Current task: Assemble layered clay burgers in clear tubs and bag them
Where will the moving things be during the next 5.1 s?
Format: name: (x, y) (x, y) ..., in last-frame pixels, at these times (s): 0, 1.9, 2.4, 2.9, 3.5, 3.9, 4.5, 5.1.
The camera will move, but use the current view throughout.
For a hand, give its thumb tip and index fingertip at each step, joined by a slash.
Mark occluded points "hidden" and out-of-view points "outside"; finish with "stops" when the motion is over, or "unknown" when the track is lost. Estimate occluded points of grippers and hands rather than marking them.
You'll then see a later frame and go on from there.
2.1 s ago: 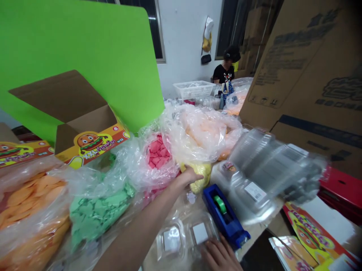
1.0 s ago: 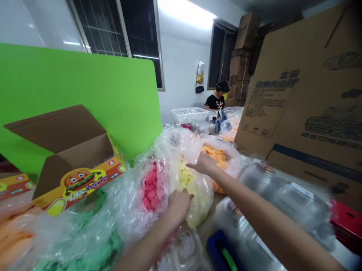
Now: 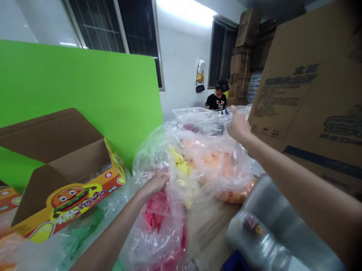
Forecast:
clear bag of yellow clay pieces: (182, 167) (186, 179) stops
left hand: (172, 169)/(171, 176) (181, 179)/(184, 174) stops
right hand: (229, 116)/(231, 105) (214, 162)/(216, 160) (210, 163)/(213, 159) unknown

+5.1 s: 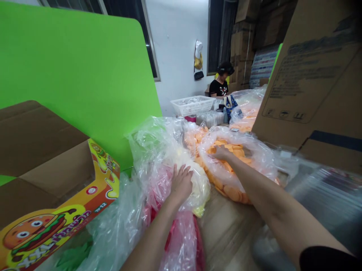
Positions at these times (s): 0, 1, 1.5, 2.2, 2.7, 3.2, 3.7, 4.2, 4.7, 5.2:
clear bag of orange clay discs: (234, 166) (232, 166) (242, 169) stops
handful of orange clay discs: hidden (235, 146) (245, 182) hidden hidden hidden hidden hidden hidden hidden
left hand: (188, 182)/(193, 174) (188, 182)/(193, 174) (193, 179)/(198, 165) unknown
right hand: (214, 152)/(216, 148) (231, 146)/(235, 145) unknown

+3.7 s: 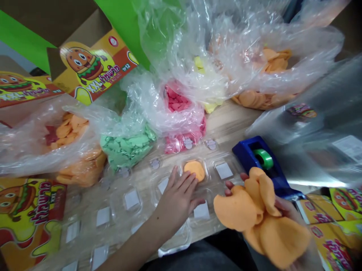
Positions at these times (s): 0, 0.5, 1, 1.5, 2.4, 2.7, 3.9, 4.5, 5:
handful of orange clay discs: (261, 215) (235, 214) (201, 223) (215, 223) (217, 214) (203, 222) (313, 237) (302, 243) (311, 254)
orange clay disc: hidden hidden (183, 217) (149, 188) (164, 190) stops
orange clay disc: hidden hidden hidden hidden hidden hidden (231, 171) (224, 166) (224, 166)
orange clay disc: hidden hidden hidden hidden hidden hidden (190, 269) (200, 246) (209, 225)
left hand: (204, 202)/(201, 184) (165, 212)/(168, 201) (172, 246)/(160, 202) (132, 195)/(141, 190) (165, 209)/(162, 194) (185, 226)/(180, 191) (232, 165)/(233, 162) outside/(207, 269) (205, 237)/(208, 225)
right hand: (265, 195)/(248, 175) (238, 194)/(225, 175) (207, 196)/(190, 187) (213, 198)/(205, 182) (217, 193)/(206, 176) (204, 202)/(192, 186) (332, 225)/(301, 202) (318, 225)/(292, 201) (323, 235)/(297, 209)

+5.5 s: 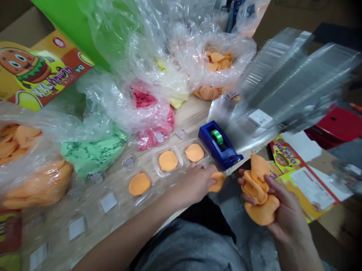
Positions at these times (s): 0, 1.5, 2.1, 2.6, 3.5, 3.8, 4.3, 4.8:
handful of orange clay discs: (259, 190) (201, 192) (207, 189) (183, 212) (184, 203) (207, 186) (210, 185) (198, 183)
orange clay disc: (217, 181) hidden (200, 175) stops
orange clay disc: hidden (164, 170) (175, 179) (165, 182) (164, 179) (173, 189) (176, 188) (176, 193)
left hand: (215, 180)/(216, 179) (157, 177)/(159, 163) (167, 180)/(172, 169) (138, 182)/(138, 168) (150, 185)/(156, 172) (170, 187)/(173, 188) (171, 188)/(174, 179) (180, 205)/(179, 190)
right hand: (263, 176)/(253, 173) (196, 174)/(193, 170) (202, 173)/(199, 169) (177, 200)/(180, 194) (178, 181)/(178, 177) (204, 166)/(201, 165) (208, 167)/(205, 165) (202, 159)/(191, 157)

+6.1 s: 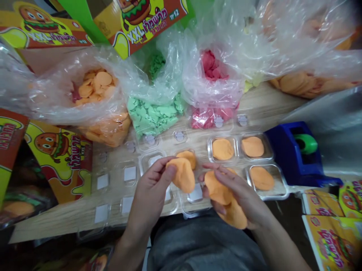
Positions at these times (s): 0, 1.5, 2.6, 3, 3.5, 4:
orange clay disc: (182, 174) (196, 188) stops
orange clay disc: hidden (218, 167) (142, 162) (153, 161) (158, 163) (158, 163)
left hand: (179, 171)/(184, 166) (153, 202)/(156, 191) (149, 172)/(151, 166) (160, 177)/(156, 163) (162, 172)/(162, 160) (193, 191)/(197, 178)
right hand: (216, 170)/(206, 165) (224, 158)/(219, 146) (188, 175)/(187, 158) (243, 182)/(238, 170) (228, 204)/(222, 186) (237, 205)/(231, 191)

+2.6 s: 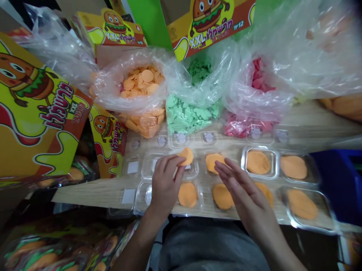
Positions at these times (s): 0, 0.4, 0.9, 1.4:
orange clay disc: (185, 157) (190, 158) (194, 161) (194, 161)
left hand: (186, 167)/(188, 162) (191, 174)/(189, 160) (192, 171)/(192, 159) (228, 196)/(234, 184)
right hand: (232, 179)/(228, 162) (288, 202)/(282, 187) (261, 222)/(256, 200) (272, 224)/(268, 207)

